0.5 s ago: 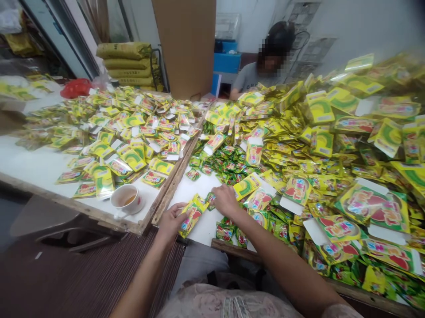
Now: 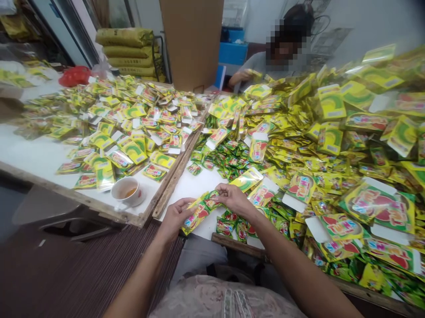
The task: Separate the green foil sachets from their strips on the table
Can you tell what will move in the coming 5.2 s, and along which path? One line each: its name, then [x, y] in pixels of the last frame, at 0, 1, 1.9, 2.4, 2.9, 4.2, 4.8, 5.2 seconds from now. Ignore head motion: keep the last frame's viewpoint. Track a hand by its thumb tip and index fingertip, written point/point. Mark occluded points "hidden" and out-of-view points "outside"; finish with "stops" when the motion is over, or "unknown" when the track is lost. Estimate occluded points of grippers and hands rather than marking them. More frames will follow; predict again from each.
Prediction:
yellow printed carton: [196, 215] [197, 211] [209, 213] [216, 222] hidden hidden hidden hidden
yellow printed carton: [247, 180] [247, 180] [247, 180] [247, 180] [241, 186] [199, 213] [214, 214] [215, 214]
green foil sachet: hidden hidden hidden hidden hidden [218, 190] [227, 196] [224, 197]
left hand: [197, 209]/[196, 202] [202, 207]/[199, 198] [216, 208]/[213, 201] [226, 210]/[219, 209] [194, 160]/[185, 154] [203, 205]/[201, 199] [215, 207]/[213, 196] [218, 206]/[214, 195]
right hand: [208, 200]/[215, 199] [212, 199]/[211, 192] [215, 194]/[219, 183] [222, 200]/[220, 186] [259, 184]/[242, 171] [216, 188]/[218, 182] [220, 201]/[228, 201] [266, 174]/[275, 170]

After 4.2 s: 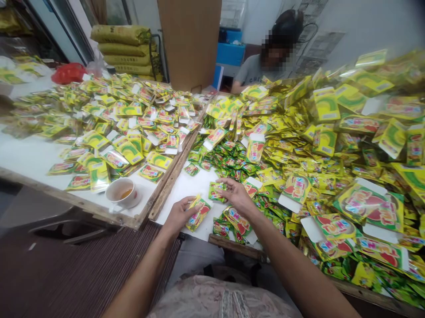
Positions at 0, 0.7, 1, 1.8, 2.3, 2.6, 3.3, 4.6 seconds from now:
yellow printed carton: [197, 214] [211, 214] [212, 214] [204, 220] [206, 217] [207, 218] [205, 224] hidden
yellow printed carton: [250, 188] [250, 188] [250, 188] [250, 188] [250, 188] [250, 188] [250, 188] [209, 197]
green foil sachet: [217, 191] [225, 197] [223, 197] hidden hidden hidden hidden hidden
yellow foil sachet: hidden hidden hidden [223, 199] [215, 199] [217, 202] hidden hidden
left hand: [202, 205]/[200, 199] [213, 208]/[212, 197] [217, 207]/[213, 195] [209, 209]/[208, 200] [212, 210]/[211, 197] [212, 211]/[211, 198] [211, 209]/[213, 201] [209, 193]/[203, 187]
right hand: [215, 189]/[216, 182] [219, 201]/[227, 202] [264, 174]/[273, 171] [221, 203]/[226, 205] [216, 200]/[219, 202] [217, 200]/[220, 202] [205, 218]/[207, 216] [222, 190]/[228, 187]

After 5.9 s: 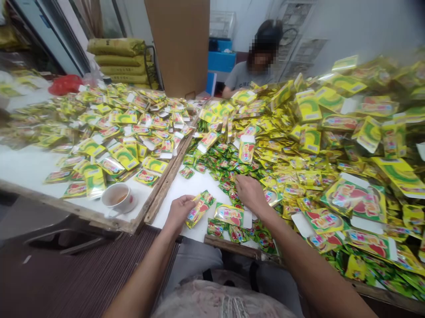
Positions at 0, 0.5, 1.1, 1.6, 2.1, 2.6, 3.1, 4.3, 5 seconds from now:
yellow printed carton: [199, 209] [199, 215] [197, 215] [196, 217] [193, 216] [193, 218] [198, 215] hidden hidden
yellow printed carton: [230, 215] hidden hidden hidden hidden hidden hidden [221, 208] [200, 207]
left hand: [200, 202]/[197, 201] [201, 204]/[199, 202] [204, 205]/[202, 200] [201, 207]/[201, 203] [201, 205]/[200, 201] [202, 209]/[202, 205] [209, 220]/[207, 211] [182, 168]/[172, 154] [200, 204]/[195, 204]
right hand: [236, 182]/[234, 185] [213, 193]/[215, 198] [210, 196]/[212, 204] [209, 203]/[214, 210] [205, 208]/[206, 213] [201, 216]/[202, 220] [202, 211]/[204, 216] [225, 216]/[221, 198] [226, 183]/[226, 182]

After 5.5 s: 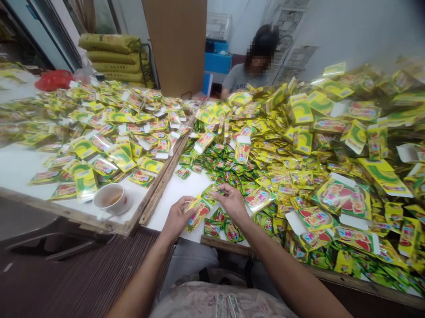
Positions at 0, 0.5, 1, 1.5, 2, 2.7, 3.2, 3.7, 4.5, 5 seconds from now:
yellow printed carton: [198, 213] [206, 216] [205, 212] [201, 219] [199, 219] [200, 220] [202, 219] [182, 173] hidden hidden
yellow printed carton: [258, 200] [258, 200] [258, 200] [258, 200] [258, 200] [258, 200] [258, 200] [237, 201] [207, 203] [203, 216]
green foil sachet: [210, 194] [217, 202] [214, 199] hidden hidden hidden hidden hidden hidden hidden
left hand: [201, 207]/[197, 201] [210, 208]/[206, 199] [210, 205]/[206, 197] [205, 213]/[203, 204] [205, 213]/[205, 206] [206, 211]/[207, 205] [208, 208]/[207, 202] [186, 172]/[178, 168] [206, 198]/[199, 194] [205, 209]/[204, 205]
right hand: [211, 191]/[217, 192] [224, 196]/[224, 197] [283, 183]/[282, 182] [215, 207]/[215, 205] [212, 210]/[212, 199] [216, 204]/[225, 193] [208, 217]/[217, 199] [240, 220]/[227, 196] [235, 220]/[230, 208] [222, 194]/[222, 192]

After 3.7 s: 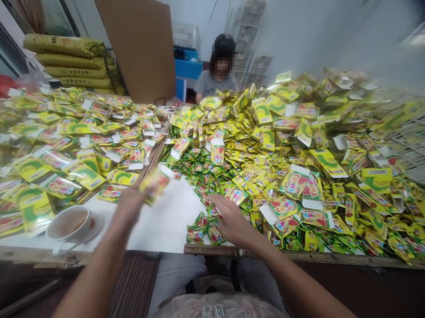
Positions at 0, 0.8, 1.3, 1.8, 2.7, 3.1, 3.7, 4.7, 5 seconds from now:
yellow printed carton: [215, 202] [185, 210] [182, 225] [186, 226] [184, 220] [183, 223] [184, 222] [132, 168] hidden
green foil sachet: hidden hidden [202, 199] [199, 211] [192, 203] hidden hidden hidden hidden
yellow foil sachet: hidden hidden hidden hidden [217, 182] [195, 205] [191, 203] hidden hidden
left hand: [159, 182]/[152, 178] [184, 206]/[177, 202] [184, 217]/[184, 212] [189, 217]/[190, 214] [187, 210]/[185, 209] [188, 217]/[185, 211] [186, 216]/[185, 206] [142, 169]/[134, 164] [176, 190]/[169, 190]
right hand: [220, 221]/[205, 199] [216, 222]/[210, 211] [200, 199]/[201, 196] [196, 208]/[199, 209] [215, 184]/[218, 186] [190, 209]/[196, 208] [193, 203]/[195, 204] [218, 200]/[211, 189] [229, 189]/[221, 188]

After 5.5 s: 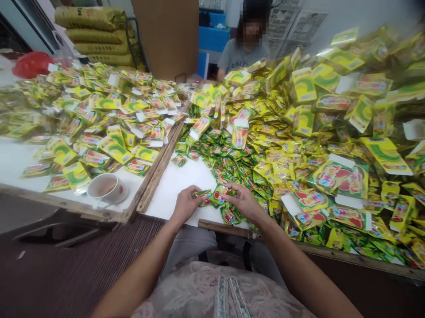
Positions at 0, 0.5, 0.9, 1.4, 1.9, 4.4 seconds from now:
green foil sachet: [203, 195] [203, 195] [212, 194] [203, 192] [204, 192] hidden
green foil sachet: [222, 193] [219, 183] hidden hidden hidden hidden
yellow foil sachet: hidden hidden hidden [226, 186] [218, 197] [250, 189]
left hand: [209, 198]/[203, 195] [209, 196]/[204, 191] [216, 192]/[209, 189] [207, 191]/[199, 188] [213, 197]/[208, 188] [242, 211]/[234, 195]
right hand: [219, 195]/[217, 189] [219, 184]/[220, 178] [263, 171]/[259, 170] [226, 183]/[226, 188] [213, 190]/[215, 195] [244, 192]/[241, 189]

